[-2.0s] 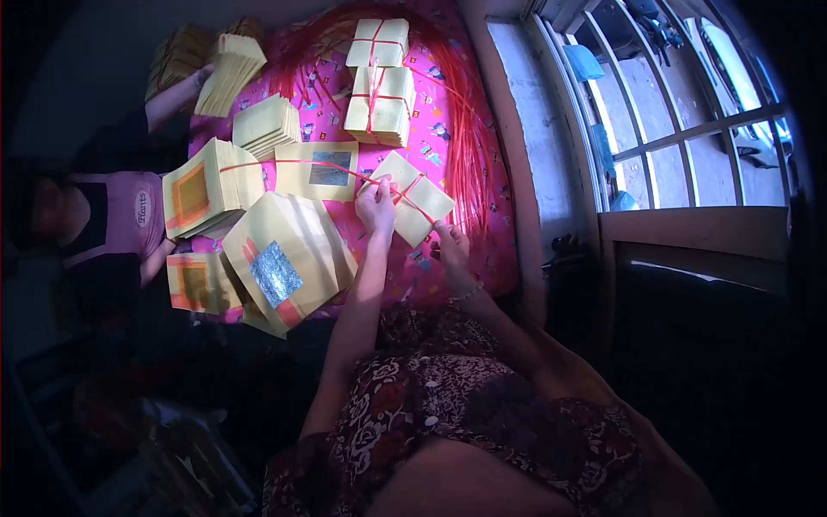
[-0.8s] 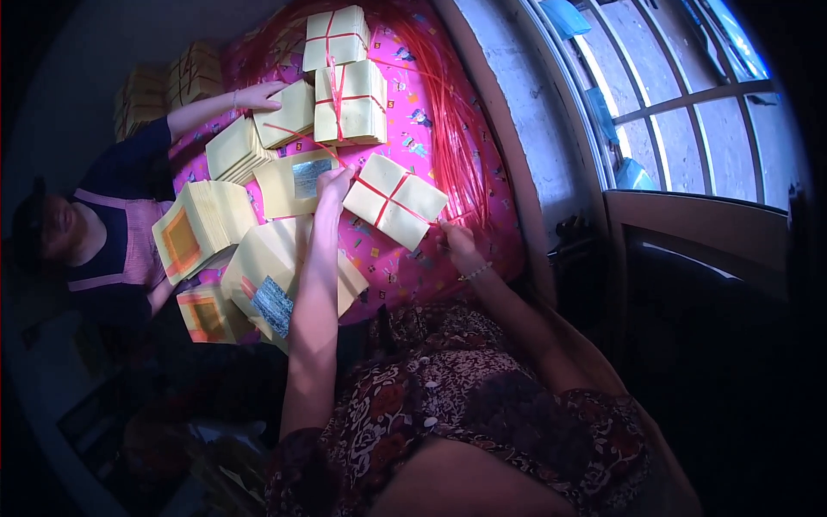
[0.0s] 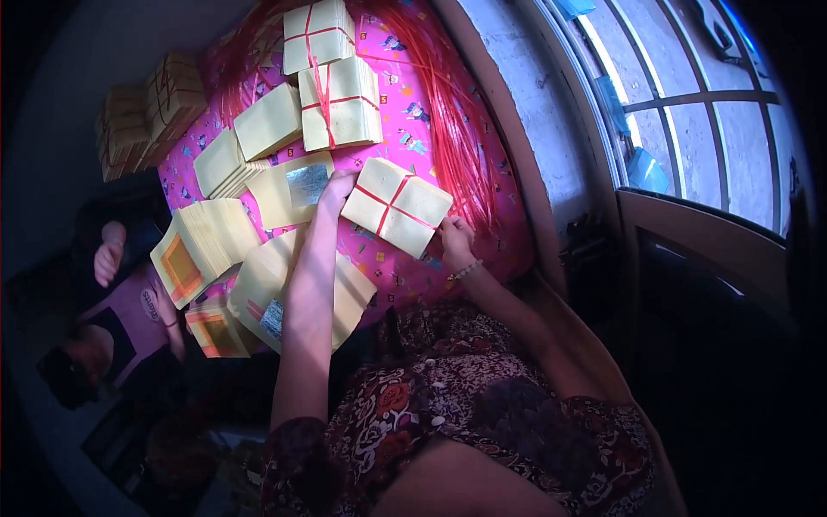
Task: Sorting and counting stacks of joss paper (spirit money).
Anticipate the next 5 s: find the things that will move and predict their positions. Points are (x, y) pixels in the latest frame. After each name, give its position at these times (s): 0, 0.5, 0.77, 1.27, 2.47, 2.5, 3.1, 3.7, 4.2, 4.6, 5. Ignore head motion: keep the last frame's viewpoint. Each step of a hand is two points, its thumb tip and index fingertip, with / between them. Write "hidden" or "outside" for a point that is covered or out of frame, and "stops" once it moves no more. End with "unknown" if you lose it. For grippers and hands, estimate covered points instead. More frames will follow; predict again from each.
joss paper bundle tied with red string: (395, 207) (405, 204) (400, 187) (412, 201) (419, 202) (418, 202) (412, 201) stops
left hand: (366, 170)/(373, 170) (344, 169)/(356, 167) (333, 181)/(343, 172) (365, 207)/(373, 202) (377, 214)/(380, 211) (377, 214)/(381, 212) (380, 217)/(380, 209) (375, 223)/(373, 220) (370, 215)/(365, 208) stops
right hand: (442, 214)/(442, 220) (462, 176)/(456, 179) (454, 166)/(447, 162) (453, 186)/(451, 181) (376, 204)/(377, 197) (377, 203)/(376, 197) (396, 229)/(384, 226) (382, 208)/(379, 205) (385, 208)/(387, 199) (397, 199)/(405, 190) (403, 199)/(410, 188)

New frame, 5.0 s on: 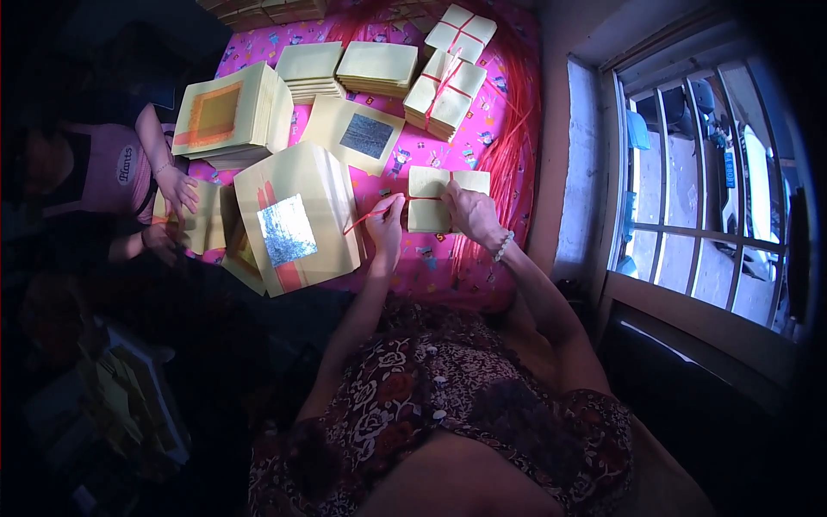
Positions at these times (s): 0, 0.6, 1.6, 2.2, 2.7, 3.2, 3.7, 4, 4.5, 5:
left hand: (397, 197)/(399, 193) (407, 198)/(402, 177) (391, 191)/(402, 183) (416, 186)/(418, 188) (418, 193)/(418, 193) (420, 195)/(423, 188) (424, 204)/(426, 202) (418, 199)/(420, 195) (416, 194)/(418, 189) (406, 208)/(405, 203)
right hand: (445, 196)/(453, 192) (435, 194)/(443, 196) (445, 193)/(453, 192) (424, 191)/(441, 184) (406, 185)/(418, 179) (439, 199)/(438, 189) (426, 197)/(423, 190) (425, 198)/(426, 192) (427, 192)/(424, 187) (430, 195)/(434, 180)

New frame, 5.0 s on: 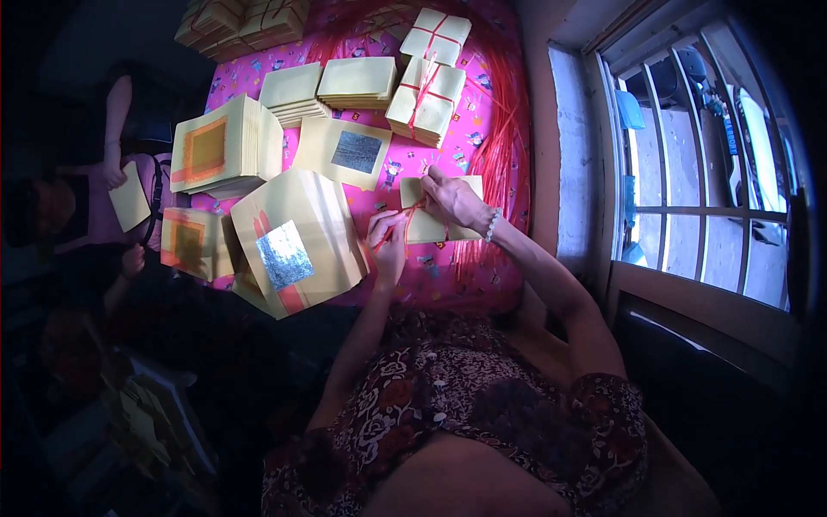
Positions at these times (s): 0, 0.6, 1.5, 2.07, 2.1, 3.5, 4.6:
joss paper bundle tied with red string: (441, 209) (440, 206) (427, 214) (427, 212) (428, 213) (428, 205) (424, 99)
left hand: (402, 219)/(401, 215) (422, 226)/(397, 198) (385, 203)/(387, 191) (401, 204)/(390, 190) (401, 204)/(390, 190) (419, 222)/(387, 201) (417, 133)/(401, 123)
right hand: (425, 204)/(428, 189) (483, 189)/(464, 195) (468, 195)/(461, 182) (461, 191)/(462, 174) (459, 192)/(461, 174) (449, 211)/(465, 192) (454, 81)/(461, 60)

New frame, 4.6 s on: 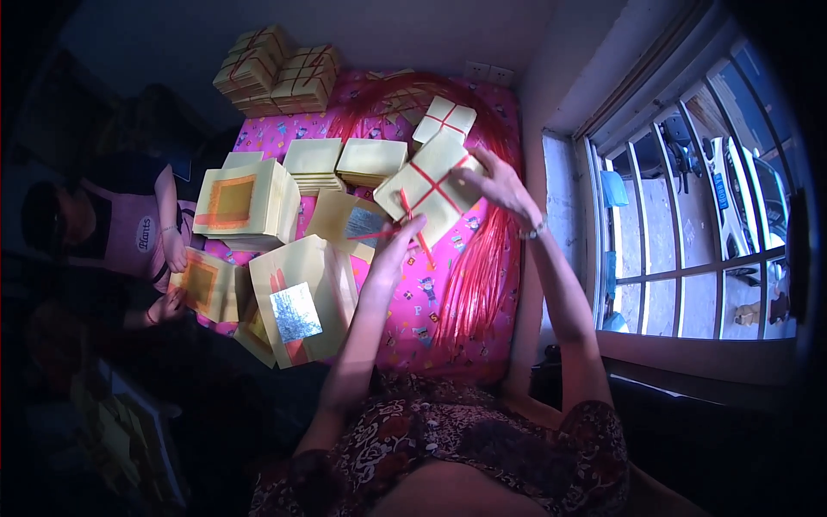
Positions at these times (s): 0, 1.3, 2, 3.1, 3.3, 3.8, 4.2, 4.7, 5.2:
joss paper bundle tied with red string: (430, 189) (438, 133) stops
left hand: (421, 219)/(408, 208) (312, 362)/(300, 341) (306, 357)/(302, 347) (307, 357)/(302, 345) (296, 347)/(287, 325) (275, 297)/(271, 291) (278, 296)/(266, 286) stops
right hand: (457, 175)/(464, 154) (355, 343)/(346, 323) (346, 344)/(345, 332) (345, 335)/(351, 325) (344, 329)/(349, 316) (331, 287)/(346, 279) (328, 285)/(346, 284) (329, 284)/(351, 286) (329, 284)/(353, 288)

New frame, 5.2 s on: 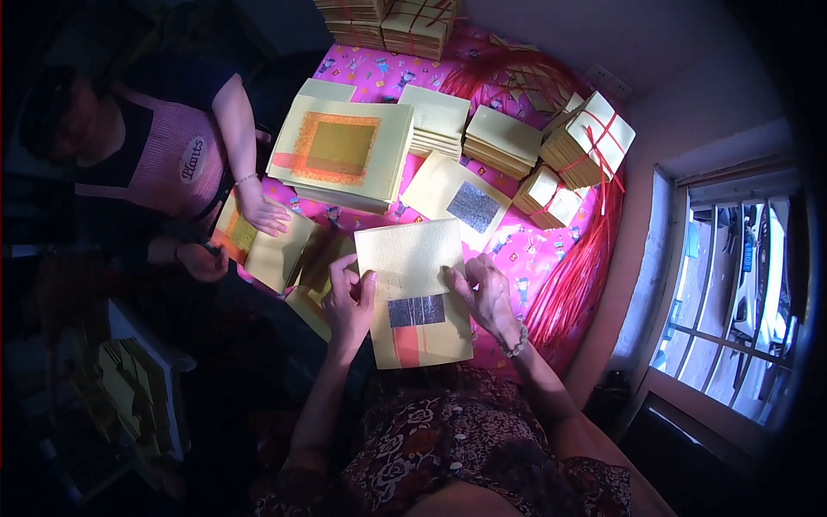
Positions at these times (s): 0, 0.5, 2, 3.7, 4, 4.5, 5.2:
yellow joss paper sheets with silver foil: (415, 293) (415, 295) (417, 288) (498, 268) (490, 271) (495, 298) (514, 312)
left hand: (374, 275)/(354, 259) (376, 274)/(367, 265) (400, 272)/(379, 260) (425, 344)/(425, 335) (414, 354)/(409, 341) (408, 356)/(405, 337) (407, 356)/(402, 340)
right hand: (448, 274)/(469, 281) (447, 272)/(468, 276) (420, 286)/(429, 276) (519, 275)/(520, 269) (513, 277)/(522, 273) (509, 291)/(518, 279) (448, 353)/(448, 327)

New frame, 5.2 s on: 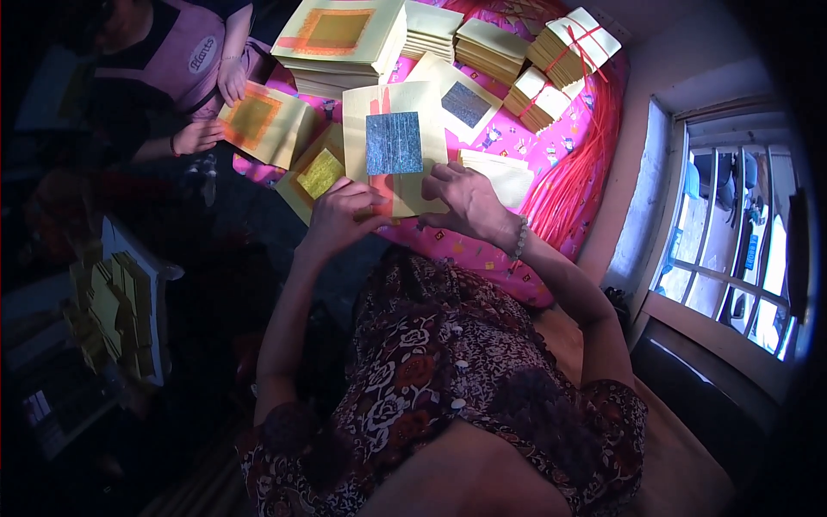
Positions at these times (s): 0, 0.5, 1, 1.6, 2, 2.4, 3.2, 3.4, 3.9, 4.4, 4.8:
yellow joss paper sheets with silver foil: (394, 146) (395, 146) (394, 146) (394, 146) (394, 146) (394, 144) (395, 145) (395, 146) (393, 144) (397, 165) (397, 153)
right hand: (428, 221)/(429, 191) (429, 220)/(427, 189) (428, 221)/(431, 193) (429, 223)/(431, 191) (430, 221)/(431, 192) (428, 214)/(431, 193) (423, 221)/(418, 179) (425, 225)/(419, 183) (432, 210)/(427, 185) (434, 148)/(448, 145) (430, 125)/(447, 130)

